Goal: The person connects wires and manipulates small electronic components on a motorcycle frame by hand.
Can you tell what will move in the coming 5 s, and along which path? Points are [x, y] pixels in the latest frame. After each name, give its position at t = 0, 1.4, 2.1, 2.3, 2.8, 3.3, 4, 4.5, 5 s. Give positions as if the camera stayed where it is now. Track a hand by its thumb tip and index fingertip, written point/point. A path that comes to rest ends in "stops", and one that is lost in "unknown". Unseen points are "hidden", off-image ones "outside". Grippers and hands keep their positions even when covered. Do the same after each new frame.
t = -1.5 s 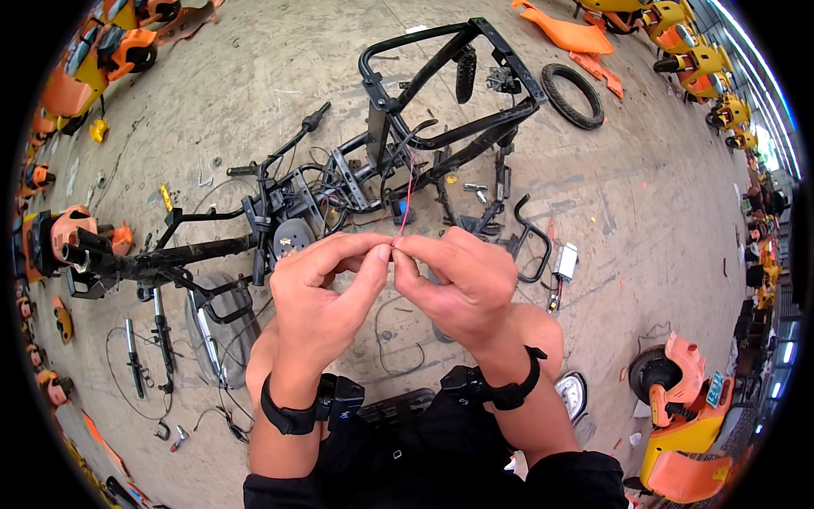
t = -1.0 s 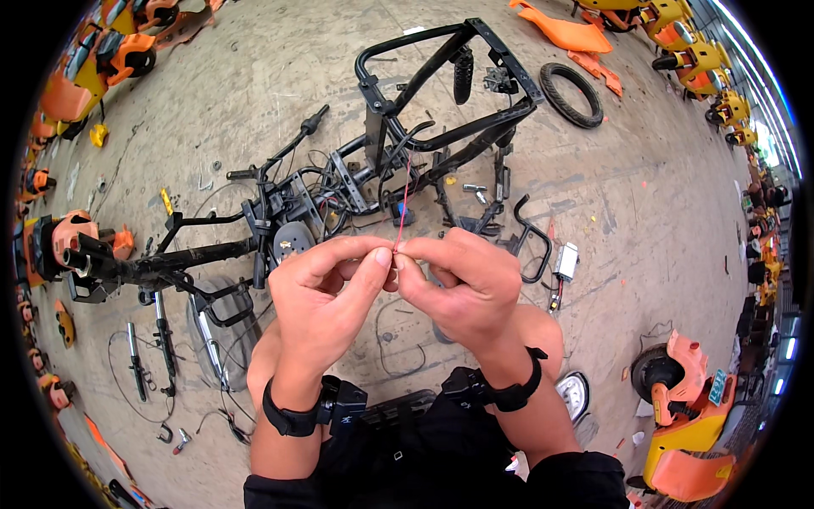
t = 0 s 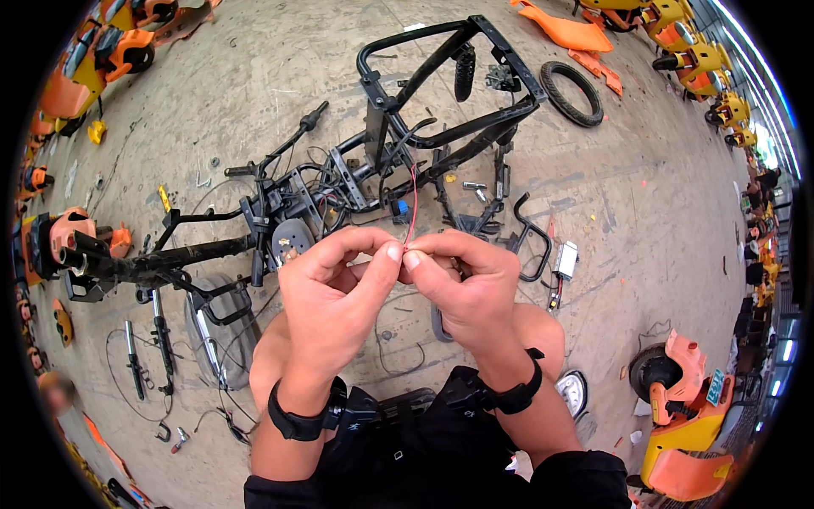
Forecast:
thin red wire: [415, 210] [418, 205] [431, 210] [430, 212] [423, 215] [400, 206] [408, 211] stops
left hand: [392, 251]/[394, 236] [392, 252]/[410, 227] [389, 261]/[410, 244] [391, 263]/[408, 248] [400, 265]/[403, 252] [379, 246]/[380, 232] [391, 254]/[391, 246] [390, 265]/[393, 255] [393, 266]/[400, 257]
right hand: [405, 261]/[404, 247] [419, 249]/[425, 240] [421, 257]/[428, 251] [421, 260]/[428, 255] [419, 266]/[430, 260] [418, 277]/[434, 268] [412, 259]/[420, 249] [411, 268]/[416, 258] [409, 271]/[423, 266]

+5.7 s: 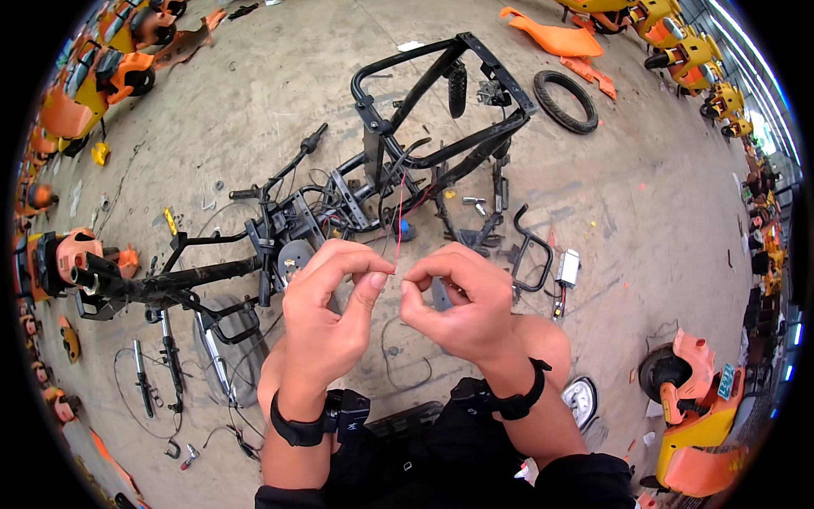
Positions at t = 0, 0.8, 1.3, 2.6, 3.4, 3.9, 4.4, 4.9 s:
thin red wire: [399, 227] [406, 231] [410, 232] [413, 232] [414, 229] [408, 224] [414, 226] [419, 226]
left hand: [380, 274]/[382, 266] [388, 282]/[395, 274] [390, 287]/[391, 274] [397, 288]/[402, 283] [395, 284]/[398, 272] [394, 285]/[395, 271] [401, 290]/[404, 283] [408, 289]/[413, 282]

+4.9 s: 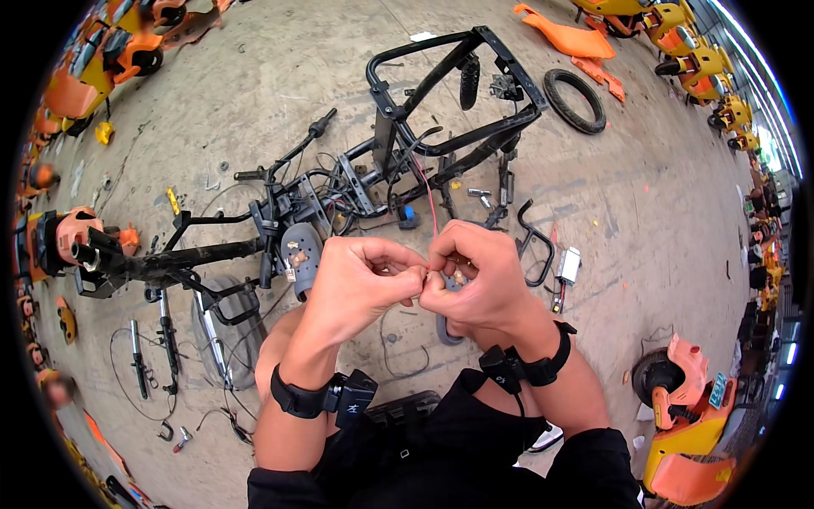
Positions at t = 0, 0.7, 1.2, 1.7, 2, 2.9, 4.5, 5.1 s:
left hand: [419, 273]/[423, 266] [409, 273]/[408, 260] [410, 274]/[411, 266] [408, 270]/[408, 258] [408, 271]/[408, 262] [415, 277]/[415, 271] [404, 279]/[400, 274] [410, 275]/[410, 269]
right hand: [434, 277]/[442, 264] [429, 267]/[431, 262] [420, 270]/[438, 270] [432, 267]/[433, 261] [428, 269]/[432, 264] [425, 276]/[439, 270] [420, 276]/[431, 274] [417, 277]/[437, 276]

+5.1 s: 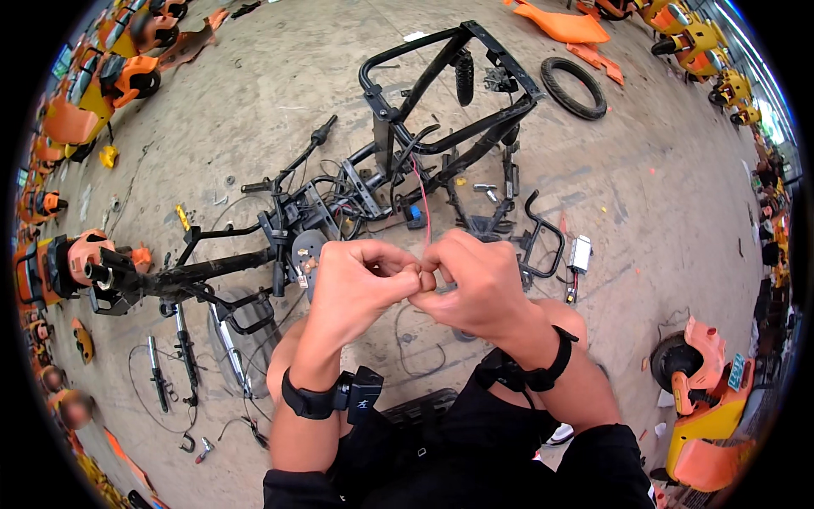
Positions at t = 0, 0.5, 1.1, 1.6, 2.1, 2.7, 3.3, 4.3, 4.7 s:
thin red wire: [427, 214] [419, 216] [411, 216] [411, 213] [399, 213] [399, 210] [398, 212] [421, 212] [446, 188]
left hand: [414, 273]/[414, 267] [408, 278]/[407, 274] [407, 265]/[406, 259] [405, 263]/[405, 259] [400, 261]/[398, 258] [391, 260]/[392, 256] [394, 259]/[396, 255] [366, 264]/[369, 267] [333, 270]/[337, 283]
right hand: [421, 274]/[440, 272] [428, 276]/[431, 270] [424, 268]/[426, 259] [417, 266]/[420, 252] [411, 259]/[414, 249] [429, 228]/[422, 218] [408, 258]/[406, 249] [420, 227]/[415, 239] [459, 202]/[451, 222]

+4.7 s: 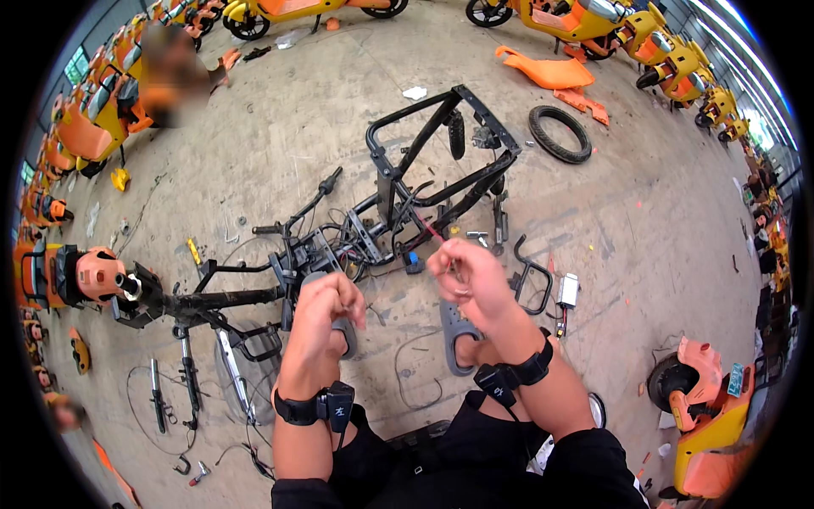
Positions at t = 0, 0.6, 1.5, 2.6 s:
thin red wire: [435, 234] [417, 232] [419, 218] hidden
left hand: [345, 299]/[348, 309] [375, 352]/[381, 345] [441, 239]/[433, 231] [394, 375]/[401, 368]
right hand: [445, 245]/[439, 261] [413, 288]/[414, 260] [461, 217]/[442, 219] [416, 265]/[420, 252]

